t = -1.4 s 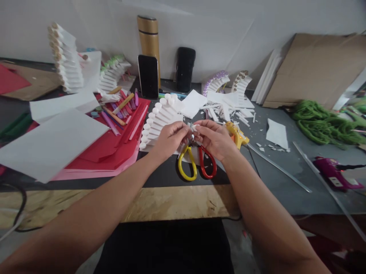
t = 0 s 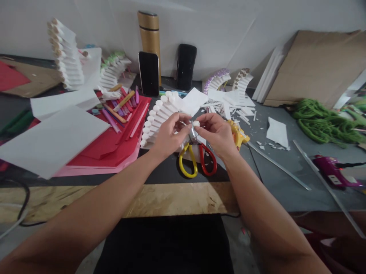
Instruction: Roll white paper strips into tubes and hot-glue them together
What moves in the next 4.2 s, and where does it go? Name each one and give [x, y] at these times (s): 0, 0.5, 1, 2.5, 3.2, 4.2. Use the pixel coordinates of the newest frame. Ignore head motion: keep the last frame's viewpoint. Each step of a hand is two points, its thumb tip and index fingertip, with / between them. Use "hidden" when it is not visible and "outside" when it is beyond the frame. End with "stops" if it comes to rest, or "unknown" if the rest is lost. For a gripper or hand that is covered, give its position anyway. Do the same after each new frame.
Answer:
small white paper roll: [196, 124] [193, 123] [193, 124] [191, 123] [193, 129] [193, 132]
scissors with yellow and red handles: [197, 149] [197, 149] [197, 149] [222, 140] [213, 149] [214, 151]
left hand: [192, 128]/[191, 121] [195, 128]/[197, 121] [195, 127]/[198, 123] [190, 123]/[191, 124] [192, 131]/[190, 128] [193, 133]/[191, 132]
right hand: [194, 128]/[198, 122] [194, 128]/[197, 123] [198, 124]/[197, 124] [211, 148]/[218, 137] [199, 159]/[210, 144] [201, 159]/[212, 147]

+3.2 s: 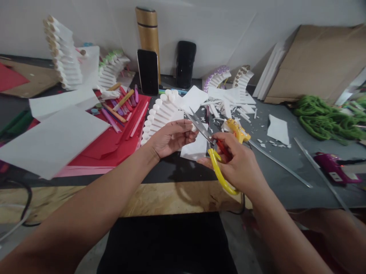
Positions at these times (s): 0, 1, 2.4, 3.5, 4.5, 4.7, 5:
scissors with yellow and red handles: [214, 148] [215, 149] [214, 149] [209, 146] [201, 147] stops
yellow hot glue gun: [237, 131] [237, 131] [237, 131] [237, 131] [262, 122] [258, 115] [246, 115]
right hand: [200, 158]/[211, 142] [202, 158]/[213, 146] [203, 156]/[213, 142] [207, 146]/[211, 146] [243, 135]/[251, 131] [243, 127]/[244, 121] [237, 126]/[234, 123]

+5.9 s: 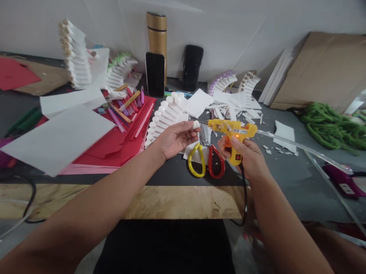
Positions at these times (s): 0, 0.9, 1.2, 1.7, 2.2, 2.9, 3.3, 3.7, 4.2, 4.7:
small white paper roll: [196, 124] [196, 124] [195, 123] [196, 124] [196, 125] [196, 124] [198, 126] [198, 127] [198, 126] [203, 132]
yellow hot glue gun: [234, 132] [234, 134] [232, 134] [234, 133] [234, 133] [233, 133] [241, 129] [253, 136] [248, 142] hidden
left hand: [193, 124]/[193, 126] [192, 124]/[193, 126] [192, 124]/[193, 126] [193, 125]/[193, 127] [194, 126]/[194, 127] [193, 125]/[194, 124] [196, 128]/[196, 126] [195, 128]/[196, 126] [195, 127]/[197, 125] [200, 132]/[203, 128]
right hand: [230, 137]/[225, 149] [229, 138]/[225, 151] [228, 139]/[225, 152] [229, 139]/[227, 151] [230, 138]/[227, 151] [231, 138]/[224, 149] [249, 126]/[235, 138] [248, 138]/[244, 139] [252, 153]/[251, 150] [213, 135]/[208, 127]

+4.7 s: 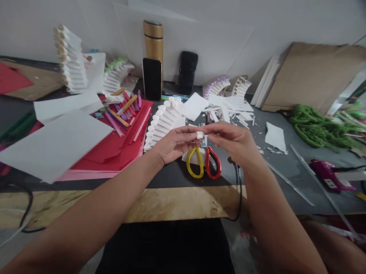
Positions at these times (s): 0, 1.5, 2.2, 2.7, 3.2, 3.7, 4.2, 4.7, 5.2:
small white paper roll: [200, 135] [205, 138] [171, 103] [167, 104] [166, 104] [167, 105] hidden hidden hidden
left hand: [198, 135]/[201, 132] [203, 135]/[197, 139] [158, 102]/[157, 98] [162, 107]/[163, 104] [163, 107]/[164, 104] [163, 110]/[167, 102] [163, 109]/[166, 100] [163, 111]/[168, 101] [165, 109]/[167, 100]
right hand: [210, 138]/[205, 130] [208, 138]/[206, 135] [174, 110]/[175, 102] [173, 110]/[175, 104] [171, 109]/[173, 107] [172, 109]/[172, 111] [178, 110]/[176, 103] [172, 110]/[169, 110] [182, 111]/[179, 105]

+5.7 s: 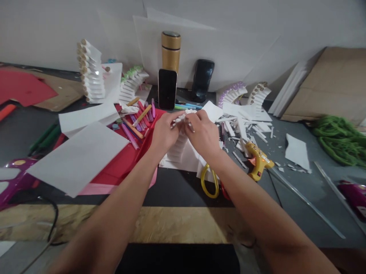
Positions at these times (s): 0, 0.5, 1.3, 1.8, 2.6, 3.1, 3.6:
left hand: [179, 123]/[186, 113] [180, 124]/[184, 113] [133, 135]/[135, 133] [103, 158]/[101, 155] [196, 168]/[195, 164] [199, 170]/[205, 163] [200, 168]/[206, 163]
right hand: [189, 123]/[187, 121] [187, 125]/[189, 122] [231, 157]/[233, 166] [222, 166]/[224, 177] [213, 168]/[215, 162] [214, 171]/[215, 162] [213, 123]/[211, 125]

